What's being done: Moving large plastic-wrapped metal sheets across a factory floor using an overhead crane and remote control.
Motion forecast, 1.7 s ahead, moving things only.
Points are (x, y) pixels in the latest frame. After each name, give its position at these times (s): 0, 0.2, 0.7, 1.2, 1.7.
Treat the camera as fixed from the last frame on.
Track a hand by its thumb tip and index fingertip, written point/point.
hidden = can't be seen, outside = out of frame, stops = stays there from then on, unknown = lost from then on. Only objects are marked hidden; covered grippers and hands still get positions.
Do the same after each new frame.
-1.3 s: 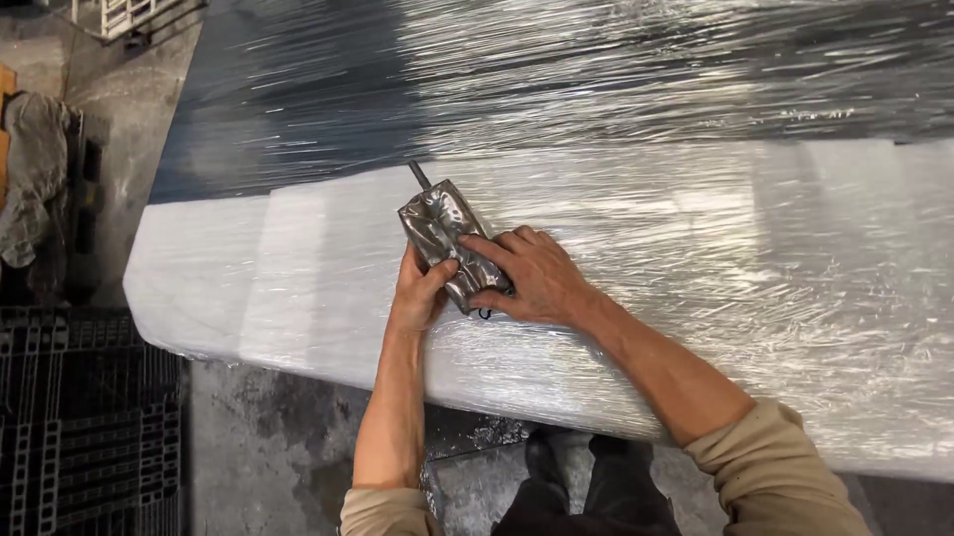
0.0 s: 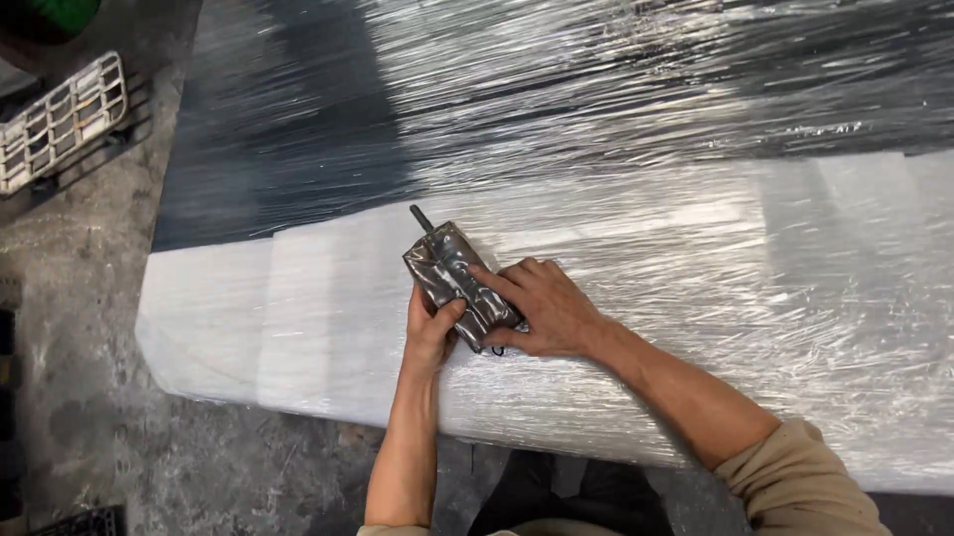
plastic-wrapped crane remote control: (461, 286) (473, 272) (531, 231) (514, 218) (445, 177)
large plastic-wrapped bundle of metal sheets: (581, 201) (616, 185) (645, 154) (639, 140) (537, 103)
left hand: (462, 307)/(451, 267) (474, 290)/(462, 255) (530, 244)/(516, 214) (512, 237)/(501, 210) (441, 192)/(432, 169)
right hand: (487, 355)/(476, 274) (501, 336)/(493, 253) (563, 292)/(565, 202) (552, 274)/(551, 193) (480, 224)/(475, 156)

